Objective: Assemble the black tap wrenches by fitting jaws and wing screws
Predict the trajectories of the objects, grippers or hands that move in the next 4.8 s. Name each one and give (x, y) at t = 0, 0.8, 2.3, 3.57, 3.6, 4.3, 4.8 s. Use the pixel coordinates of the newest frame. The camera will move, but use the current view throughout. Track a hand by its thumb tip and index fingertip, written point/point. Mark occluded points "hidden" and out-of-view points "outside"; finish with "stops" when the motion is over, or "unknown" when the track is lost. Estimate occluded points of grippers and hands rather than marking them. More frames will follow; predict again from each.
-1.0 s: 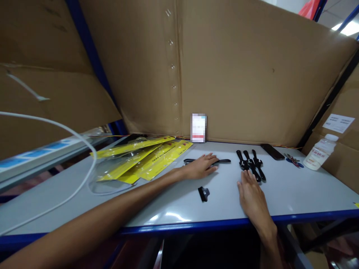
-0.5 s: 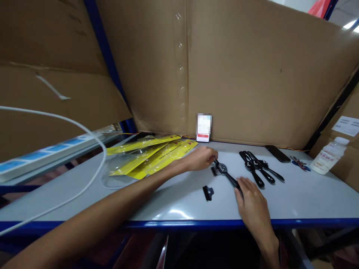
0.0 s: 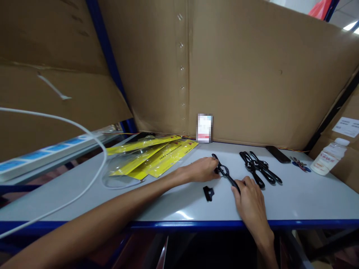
black two-handled wrench: (224, 171) (228, 174) (230, 179) stops
silver slotted jaw plate: (217, 171) (229, 174) (231, 177) (232, 177) (232, 177) (234, 179) (235, 179)
black jaw cap: (209, 193) (209, 193) (209, 193) (217, 190) (218, 190) (231, 174) (231, 177)
left hand: (218, 176)/(214, 172) (224, 180)/(220, 173) (219, 191)/(227, 185) (209, 185)/(210, 190) (210, 185)/(211, 189) (223, 167)/(224, 171) (229, 171)/(228, 174)
right hand: (235, 186)/(235, 183) (241, 191)/(236, 185) stops

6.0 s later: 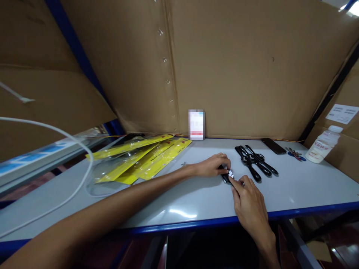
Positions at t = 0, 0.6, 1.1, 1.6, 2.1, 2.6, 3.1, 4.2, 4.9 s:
small silver wing screw: (184, 164) (185, 163) (197, 160) hidden hidden hidden hidden hidden hidden
left hand: (229, 172)/(229, 172) (183, 163)/(178, 162) (196, 162)/(192, 167) (220, 173)/(222, 176) (226, 174)/(226, 176) (232, 173)/(229, 176) (233, 172)/(233, 175) (228, 171)/(236, 173) (232, 173)/(236, 175)
right hand: (236, 187)/(229, 177) (236, 187)/(230, 177) (236, 188)/(229, 177) (237, 189)/(229, 177) (237, 188)/(229, 180) (238, 187)/(230, 179) (237, 186)/(232, 183) stops

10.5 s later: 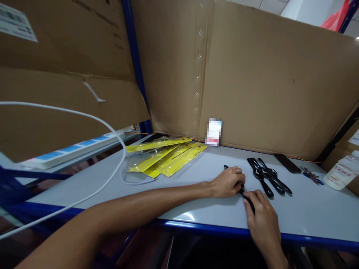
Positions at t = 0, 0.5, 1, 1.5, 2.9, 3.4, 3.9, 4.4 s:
black two-handled wrench: (240, 188) (238, 188) (238, 188) (241, 167) stops
black jaw cap: hidden (238, 188) (238, 188) (241, 167) stops
black two-handled wrench: (272, 173) (272, 173) (272, 173) (272, 173) (281, 173) (248, 184) (243, 188) (243, 188)
left hand: (239, 183)/(243, 185) (239, 182)/(243, 188) (238, 179)/(245, 182) (245, 191)/(250, 185) (244, 187)/(249, 180) (245, 184)/(240, 178) (246, 190)/(238, 180) (242, 188)/(236, 185)
right hand: (247, 199)/(242, 196) (248, 199)/(241, 196) (246, 201)/(242, 197) (274, 184)/(276, 174) (287, 180)/(291, 186) (259, 202)/(260, 206) (252, 202)/(250, 204) (251, 203)/(251, 203)

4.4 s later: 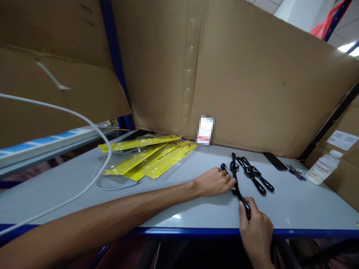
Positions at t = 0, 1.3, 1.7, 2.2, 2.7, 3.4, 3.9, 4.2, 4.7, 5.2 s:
left hand: (234, 188)/(228, 184) (233, 180)/(229, 185) (235, 187)/(229, 188) (234, 188)/(230, 185) (229, 183)/(229, 185) (234, 190)/(231, 186) (233, 185)/(231, 185) (229, 188)/(231, 186) (233, 182)/(230, 184) (233, 189)/(231, 186)

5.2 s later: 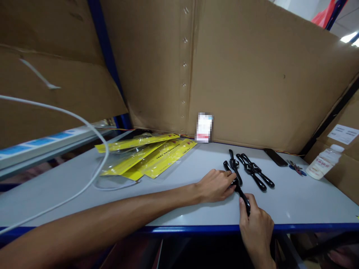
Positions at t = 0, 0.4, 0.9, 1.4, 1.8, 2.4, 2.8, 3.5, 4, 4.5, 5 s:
left hand: (234, 186)/(231, 183) (232, 180)/(232, 181) (232, 183)/(231, 184) (233, 183)/(232, 183) (230, 180)/(230, 181) (233, 180)/(228, 185) (232, 187)/(233, 185) (233, 184)/(232, 184) (232, 180)/(229, 185) (231, 179)/(228, 186) (229, 182)/(228, 181)

